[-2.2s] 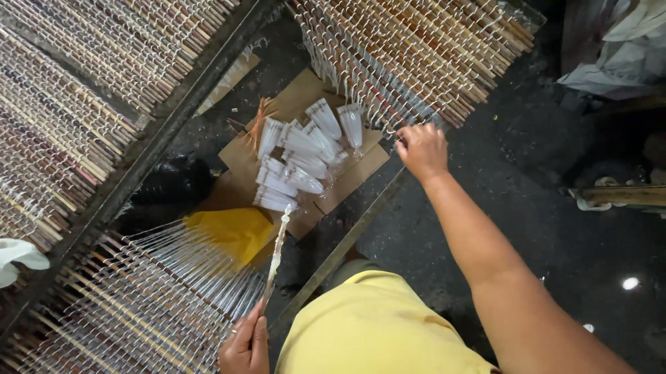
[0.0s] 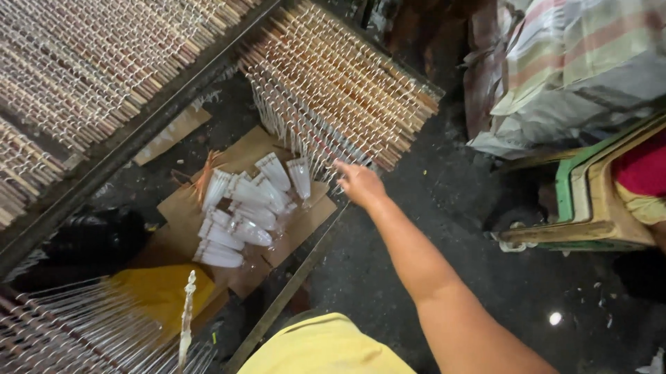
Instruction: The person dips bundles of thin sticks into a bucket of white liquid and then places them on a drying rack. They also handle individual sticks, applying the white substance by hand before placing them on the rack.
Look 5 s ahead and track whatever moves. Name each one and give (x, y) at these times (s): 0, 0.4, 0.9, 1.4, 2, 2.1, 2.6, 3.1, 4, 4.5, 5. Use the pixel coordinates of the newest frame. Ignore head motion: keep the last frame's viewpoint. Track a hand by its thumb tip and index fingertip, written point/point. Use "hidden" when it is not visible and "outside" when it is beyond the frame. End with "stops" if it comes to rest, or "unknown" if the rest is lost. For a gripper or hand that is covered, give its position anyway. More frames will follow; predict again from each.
thin wooden stick with white wax-coated tip: hidden hidden (187, 347) (183, 352) (182, 354) (182, 354) (178, 359) (178, 358) outside outside outside
bunch of three wooden rods with hanging white wicks: (300, 119) (300, 119) (300, 119) (300, 119) (300, 119) (300, 119) (300, 119) (299, 131) (282, 137) outside outside
right hand: (340, 183)/(335, 166) (358, 184)/(355, 177) (347, 193)/(349, 185) (353, 179)/(354, 174) (349, 191)/(345, 176) (350, 190)/(345, 176) (367, 180)/(355, 169) (335, 169)/(337, 167) (330, 167)/(339, 162) (329, 361)/(338, 340) outside

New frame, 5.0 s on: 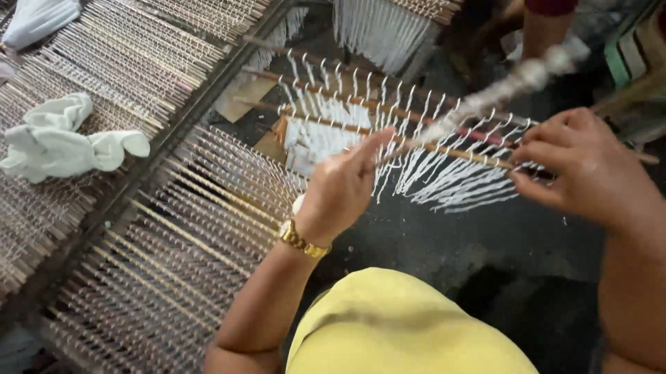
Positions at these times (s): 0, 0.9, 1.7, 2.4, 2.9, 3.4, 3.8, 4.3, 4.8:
thin wooden stick with white wax-coated tip: (468, 109) outside outside outside outside (339, 356) (399, 339) (358, 338) (395, 341)
bunch of three wooden rods with hanging white wicks: (395, 116) (449, 338) outside outside outside outside outside outside outside
left hand: (375, 154)/(389, 131) outside/(470, 371) outside outside outside outside outside/(382, 368) outside/(336, 373) outside/(374, 370)
right hand: (518, 181)/(516, 164) outside outside outside outside outside outside outside outside

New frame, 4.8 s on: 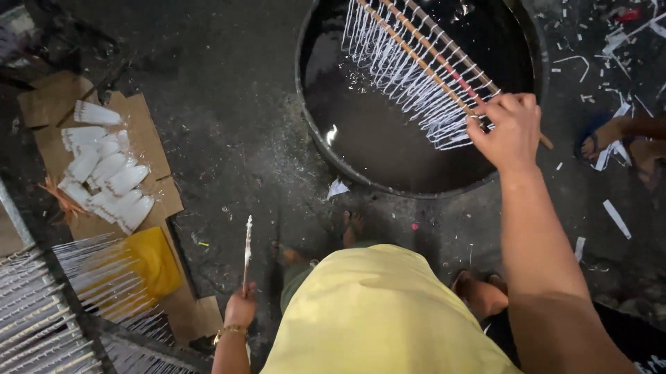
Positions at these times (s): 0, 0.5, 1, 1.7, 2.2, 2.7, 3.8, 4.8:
thin wooden stick with white wax-coated tip: (248, 255) (253, 280) (260, 268) (265, 274) (265, 281) (249, 285) (398, 101) (412, 90)
bunch of three wooden rods with hanging white wicks: (432, 54) (414, 64) (416, 68) (412, 75) (411, 70) (406, 72) outside outside
left hand: (251, 290)/(257, 286) (252, 316)/(255, 314) (251, 314)/(249, 308) (256, 320)/(255, 316) (259, 330)/(254, 322) (244, 318)/(248, 309) (341, 160)/(349, 150) (347, 169)/(351, 149)
right hand: (473, 116)/(476, 108) (455, 131)/(459, 127) (451, 133)/(454, 128) (448, 141)/(452, 137) (447, 139)/(451, 136) (440, 137)/(443, 133) (604, 52)/(620, 32) (660, 42)/outside

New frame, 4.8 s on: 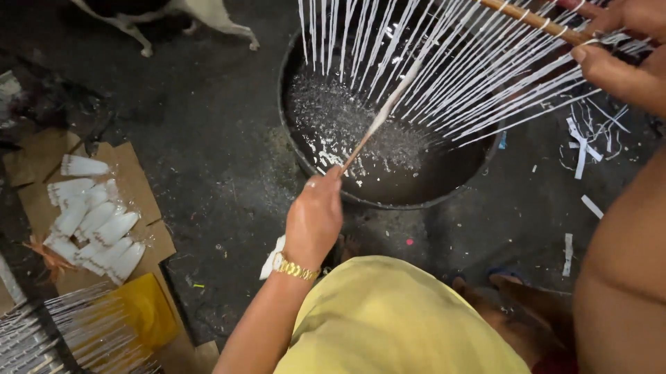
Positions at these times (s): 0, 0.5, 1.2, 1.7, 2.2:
thin wooden stick with white wax-coated tip: (385, 109) (376, 129) (466, 174) (504, 155) (516, 155)
bunch of three wooden rods with hanging white wicks: (499, 12) (512, 24) (500, 39) (510, 39) (515, 39)
left hand: (337, 185)/(338, 167) (338, 181)/(345, 173) (392, 223)/(402, 201) (439, 196)/(449, 173) (451, 195)/(460, 170)
right hand: (578, 51)/(586, 36) (594, 62)/(607, 38) (574, 89)/(575, 78) (565, 91)/(579, 84) (572, 93)/(580, 85)

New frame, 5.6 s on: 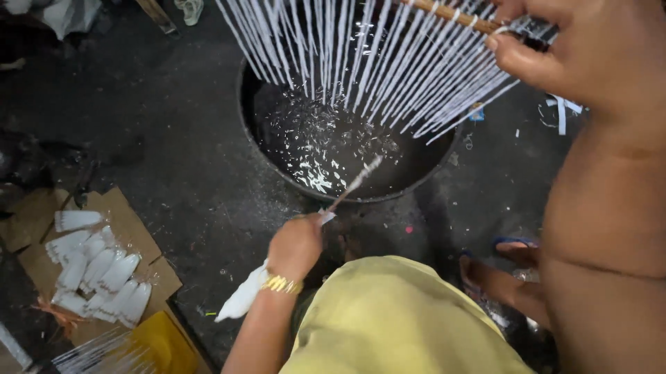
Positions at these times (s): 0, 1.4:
thin wooden stick with white wax-coated tip: (354, 185) (334, 143)
bunch of three wooden rods with hanging white wicks: (416, 10) (432, 18)
left hand: (317, 227)/(323, 222) (315, 191)/(317, 195)
right hand: (498, 37)/(507, 21) (515, 63)/(520, 43)

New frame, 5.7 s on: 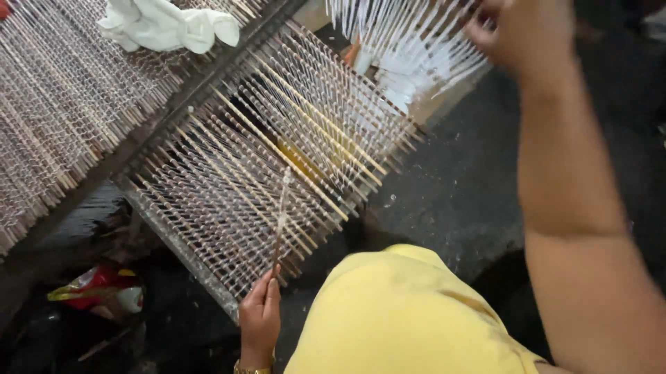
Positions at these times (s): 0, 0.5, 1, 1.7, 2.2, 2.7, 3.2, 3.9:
thin wooden stick with white wax-coated tip: (282, 221) (297, 192) (310, 187) (350, 165) (407, 302) outside outside outside
bunch of three wooden rods with hanging white wicks: (411, 16) (371, 33) (365, 41) (419, 80) hidden hidden hidden hidden
left hand: (272, 283)/(277, 266) (288, 248)/(289, 236) (299, 236)/(301, 225) (311, 201)/(320, 196) (373, 283)/(371, 276) outside/(425, 368) outside outside
right hand: (471, 23)/(479, 16) (410, 87)/(417, 87) (399, 100)/(402, 96) (425, 169)/(426, 166) outside/(420, 372) outside outside outside

